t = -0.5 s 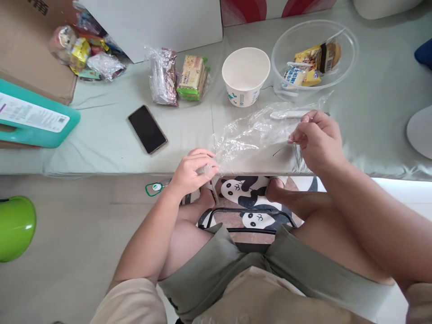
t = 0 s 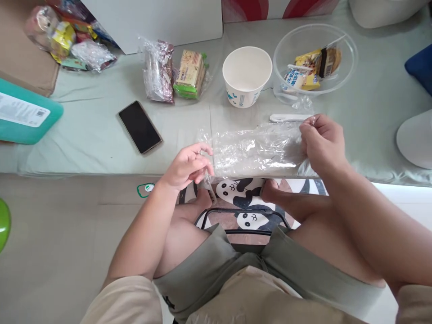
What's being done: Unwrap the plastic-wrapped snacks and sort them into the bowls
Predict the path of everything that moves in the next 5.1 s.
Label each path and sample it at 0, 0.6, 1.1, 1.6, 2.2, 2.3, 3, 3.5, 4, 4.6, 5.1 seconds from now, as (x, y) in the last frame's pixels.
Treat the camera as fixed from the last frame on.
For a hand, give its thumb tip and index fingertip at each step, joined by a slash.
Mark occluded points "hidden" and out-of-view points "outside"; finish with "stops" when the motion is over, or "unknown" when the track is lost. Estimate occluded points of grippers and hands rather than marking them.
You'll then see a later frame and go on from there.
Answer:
clear plastic wrap sheet: (257, 148) (252, 162) (244, 153) (261, 141) (263, 135) (263, 133) (241, 164) (251, 160) (255, 161) (255, 153) (258, 154)
left hand: (213, 163)/(210, 158) (228, 153)/(232, 145) (195, 130)/(192, 129) (208, 141)/(201, 134) (211, 133)/(202, 122) (206, 125)/(198, 116) (205, 173)/(214, 142) (215, 153)/(214, 142) (220, 160)/(217, 159) (217, 145)/(214, 148) (216, 143)/(215, 139)
right hand: (298, 129)/(306, 131) (297, 139)/(299, 142) (290, 134)/(294, 138) (305, 131)/(309, 132) (311, 128)/(318, 131) (309, 127)/(318, 129) (285, 163)/(290, 165) (293, 156)/(297, 162) (291, 138)/(297, 144) (300, 136)/(304, 126) (242, 182)/(242, 185)

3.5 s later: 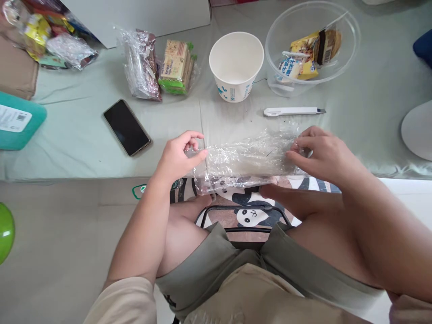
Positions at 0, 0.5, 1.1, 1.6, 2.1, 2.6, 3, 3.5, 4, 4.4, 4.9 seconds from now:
clear plastic wrap sheet: (244, 159) (248, 161) (249, 152) (252, 153) (253, 152) (257, 171) (255, 165) (247, 167) (248, 143) (248, 145) (240, 128)
left hand: (206, 154)/(205, 142) (212, 160)/(209, 160) (208, 144)/(206, 148) (208, 142)/(206, 138) (207, 144)/(210, 145) (225, 172)/(242, 149) (232, 157)/(234, 159) (230, 174)/(230, 176) (228, 160)/(231, 173) (231, 163)/(231, 170) (221, 144)/(224, 158)
right hand: (289, 154)/(293, 159) (285, 135)/(292, 142) (296, 131)/(300, 121) (236, 183)/(237, 186) (240, 174)/(232, 174) (265, 168)/(265, 170) (258, 176)/(255, 165) (262, 172)/(252, 170) (261, 155)/(260, 144) (260, 157)/(263, 137) (258, 157)/(251, 157)

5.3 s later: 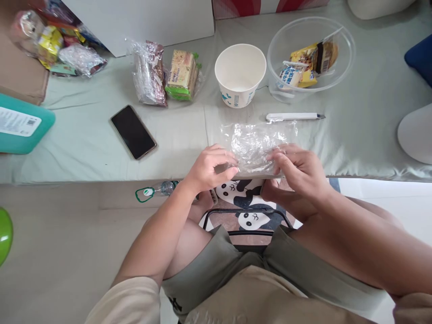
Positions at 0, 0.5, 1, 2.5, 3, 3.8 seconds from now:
clear plastic wrap sheet: (255, 148) (258, 149) (259, 146) (250, 147) (242, 173) (249, 162)
left hand: (237, 167)/(236, 173) (231, 156)/(236, 133) (233, 155)/(237, 140) (223, 149)/(230, 143) (219, 146)/(223, 144) (244, 164)/(239, 162)
right hand: (272, 156)/(275, 177) (280, 152)/(296, 168) (260, 174)/(256, 166) (254, 165)/(243, 158) (249, 182)/(239, 188) (255, 166)/(249, 154)

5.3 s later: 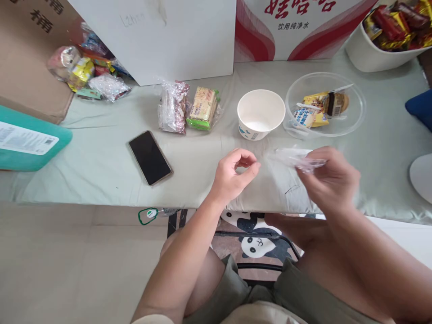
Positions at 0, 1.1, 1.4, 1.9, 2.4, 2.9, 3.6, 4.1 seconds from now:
clear plastic wrap sheet: (294, 159) (262, 121) stops
green-edged cracker packets: (203, 108) (203, 108) (201, 108) (211, 122) (264, 165) (243, 167) (246, 167) (242, 161)
clear plastic wrap sheet: (205, 108) (205, 108) (201, 108) (211, 122) (264, 165) (244, 167) (247, 167) (244, 162)
white utility knife: (312, 154) (312, 154) (312, 154) (312, 154) (312, 154) (312, 154) (301, 155) (314, 158)
left hand: (260, 165)/(254, 167) (222, 160)/(218, 164) (212, 156)/(206, 161) (201, 153)/(196, 160) (253, 182)/(246, 160) (250, 178)/(236, 155) (254, 179)/(243, 156) (252, 170)/(241, 149)
right hand: (294, 164)/(297, 168) (237, 105)/(231, 110) (193, 132)/(188, 113) (206, 151)/(203, 138) (273, 206)/(279, 191) (268, 149)/(265, 148) (305, 161)/(300, 152) (297, 164)/(296, 158)

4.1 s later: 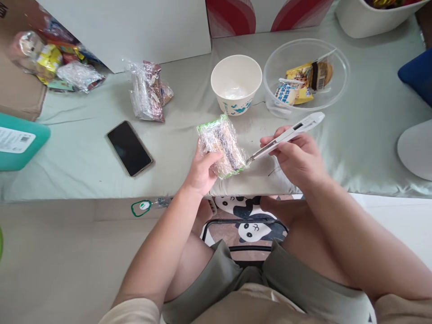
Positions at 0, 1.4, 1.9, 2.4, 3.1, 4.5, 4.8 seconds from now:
green-edged cracker packets: (222, 147) (197, 137) (181, 137) (228, 152) (216, 157) (229, 156) (229, 156)
clear plastic wrap sheet: (223, 147) (199, 136) (183, 136) (228, 152) (219, 166) (218, 153) (218, 150)
white utility knife: (289, 135) (229, 182) (258, 157) (277, 157) stops
left hand: (225, 153)/(218, 133) (192, 130)/(193, 121) (167, 128)/(175, 114) (224, 147)/(219, 133) (207, 144)/(211, 136) (176, 148)/(178, 152) (176, 143)/(175, 154)
right hand: (272, 143)/(273, 138) (225, 188)/(217, 180) (252, 163)/(247, 153) (251, 168)/(256, 147) (241, 194)/(241, 200) (280, 145)/(265, 138) (257, 154)/(254, 140)

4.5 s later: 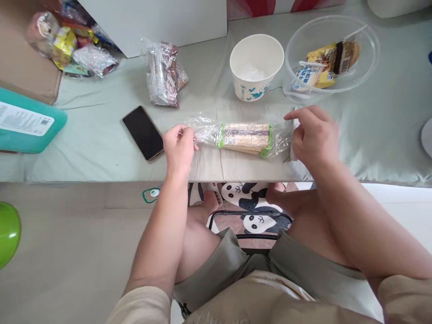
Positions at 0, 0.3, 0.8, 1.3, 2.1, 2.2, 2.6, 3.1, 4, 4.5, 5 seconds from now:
green-edged cracker packets: (246, 139) (246, 139) (246, 139) (246, 139) (246, 139) (246, 139) (246, 139) (252, 143) (248, 129) (278, 115) (326, 65)
clear plastic wrap sheet: (233, 137) (233, 134) (237, 135) (243, 135) (238, 152) (238, 152) (242, 154) (239, 149) (247, 150) stops
left hand: (190, 132)/(194, 136) (191, 126)/(190, 137) (187, 129)/(186, 135) (208, 135)/(209, 142) (181, 143)/(184, 155) (199, 150)/(196, 146) (200, 125)/(203, 132) (184, 110)/(181, 112) (228, 150)/(228, 119) (233, 145)/(225, 118) (237, 147)/(235, 123)
right hand: (297, 130)/(282, 122) (273, 138)/(270, 124) (294, 124)/(287, 117) (284, 140)/(283, 143) (278, 170)/(274, 170) (278, 174)/(274, 169) (284, 151)/(282, 147) (275, 129)/(275, 107) (255, 141)/(250, 120) (283, 130)/(285, 106) (333, 75)/(344, 45)

